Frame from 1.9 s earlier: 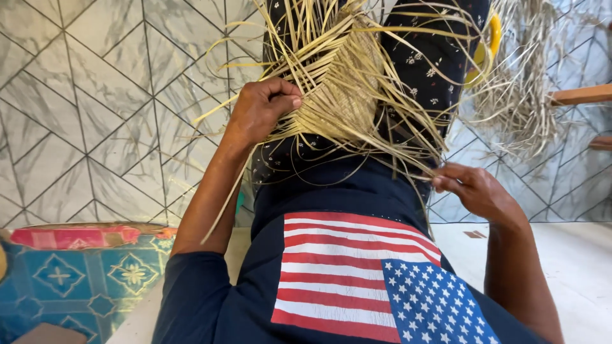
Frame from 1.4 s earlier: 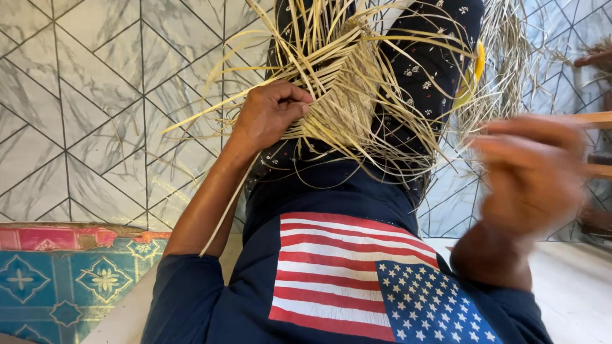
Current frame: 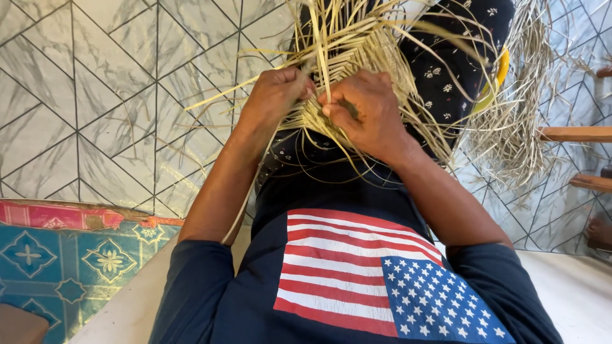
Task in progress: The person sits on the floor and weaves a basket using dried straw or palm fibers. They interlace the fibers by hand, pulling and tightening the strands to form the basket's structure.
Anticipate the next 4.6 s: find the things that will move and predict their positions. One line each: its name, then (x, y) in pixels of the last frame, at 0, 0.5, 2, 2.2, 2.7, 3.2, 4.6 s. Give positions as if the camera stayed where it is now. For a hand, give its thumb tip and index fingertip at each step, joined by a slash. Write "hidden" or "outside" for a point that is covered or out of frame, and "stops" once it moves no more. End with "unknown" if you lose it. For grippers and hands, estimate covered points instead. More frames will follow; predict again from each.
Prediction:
partly woven straw basket: (346, 78) (351, 91) (350, 98) (352, 99) (365, 88) (366, 83) (376, 78)
left hand: (311, 91)/(314, 90) (316, 87)/(314, 89) (326, 95)/(321, 97) (328, 99)/(326, 101) (329, 91)/(328, 92) (327, 89)/(327, 92) (337, 85)/(335, 88)
right hand: (322, 105)/(333, 106) (366, 60)/(366, 48) (331, 77)/(333, 78) (320, 64)/(325, 67) (346, 126)/(348, 119) (341, 97)/(349, 109) (352, 116)/(360, 115)

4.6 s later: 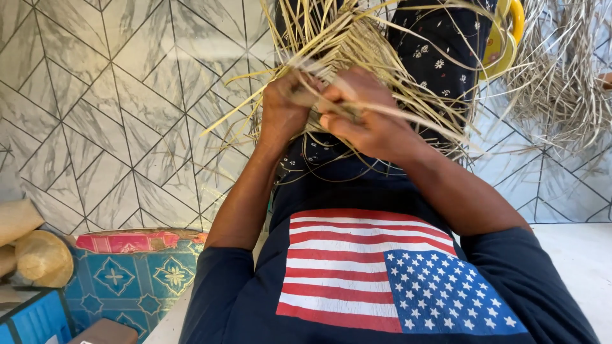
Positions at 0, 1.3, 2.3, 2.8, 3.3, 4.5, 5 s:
partly woven straw basket: (349, 72) (342, 83) (352, 84) (340, 94) (332, 91) (323, 105) (330, 100)
left hand: (319, 85)/(318, 89) (319, 82)/(314, 97) (324, 76)/(319, 87) (295, 24)/(304, 33) (179, 16)/(187, 26) (256, 92)/(252, 95) (240, 68)/(232, 61)
right hand: (326, 115)/(333, 112) (331, 96)/(351, 85) (462, 102)/(530, 80) (334, 130)/(327, 113) (330, 138)/(330, 111) (317, 86)/(307, 91) (304, 90)/(314, 88)

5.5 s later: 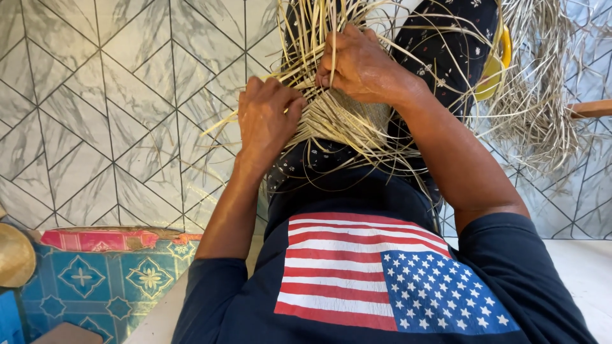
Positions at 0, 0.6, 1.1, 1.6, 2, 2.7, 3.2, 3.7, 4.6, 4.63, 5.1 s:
left hand: (303, 101)/(296, 100) (310, 74)/(299, 67) (299, 95)/(289, 93) (312, 69)/(304, 75) (332, 101)/(306, 96) (331, 94)/(320, 105) (341, 100)/(334, 102) (323, 102)/(315, 112) (318, 94)/(318, 100) (318, 94)/(318, 99) (314, 104)/(313, 107)
right hand: (323, 86)/(324, 83) (323, 79)/(330, 81) (326, 76)/(326, 81) (325, 85)/(328, 88) (325, 75)/(332, 73) (275, 165)/(274, 165) (240, 196)/(236, 201) (347, 77)/(343, 82) (336, 92)/(357, 106) (333, 91)/(359, 106) (340, 91)/(355, 105)

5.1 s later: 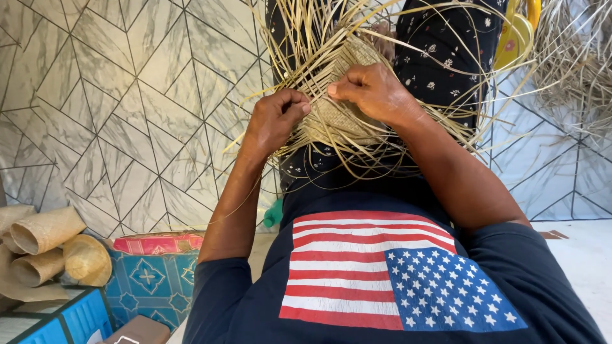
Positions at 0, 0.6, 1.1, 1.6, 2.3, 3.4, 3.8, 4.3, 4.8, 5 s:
partly woven straw basket: (342, 94) (340, 101) (344, 98) (344, 92) (343, 82) (341, 65) stops
left hand: (308, 106)/(308, 108) (306, 122)/(307, 115) (314, 112)/(316, 106) (307, 120)/(311, 112) (302, 111)/(303, 104) (162, 161)/(162, 157) (256, 189)/(255, 189) (219, 152)/(224, 157) (197, 209)/(195, 206) (227, 217)/(220, 217)
right hand: (332, 88)/(349, 100) (335, 90)/(326, 100) (325, 106)/(338, 114) (332, 130)/(341, 122) (429, 163)/(430, 136) (508, 89)/(555, 52) (454, 144)/(462, 136) (488, 130)/(481, 116) outside (402, 280)/(405, 291)

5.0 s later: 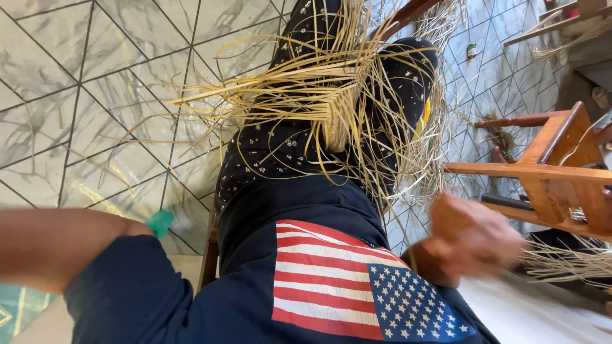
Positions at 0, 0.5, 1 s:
partly woven straw basket: (335, 100) (335, 100) (348, 111)
left hand: (119, 195)/(102, 195) (129, 218)/(111, 210) unknown
right hand: (446, 250)/(459, 257) (419, 176)/(427, 159) (392, 135)/(388, 123)

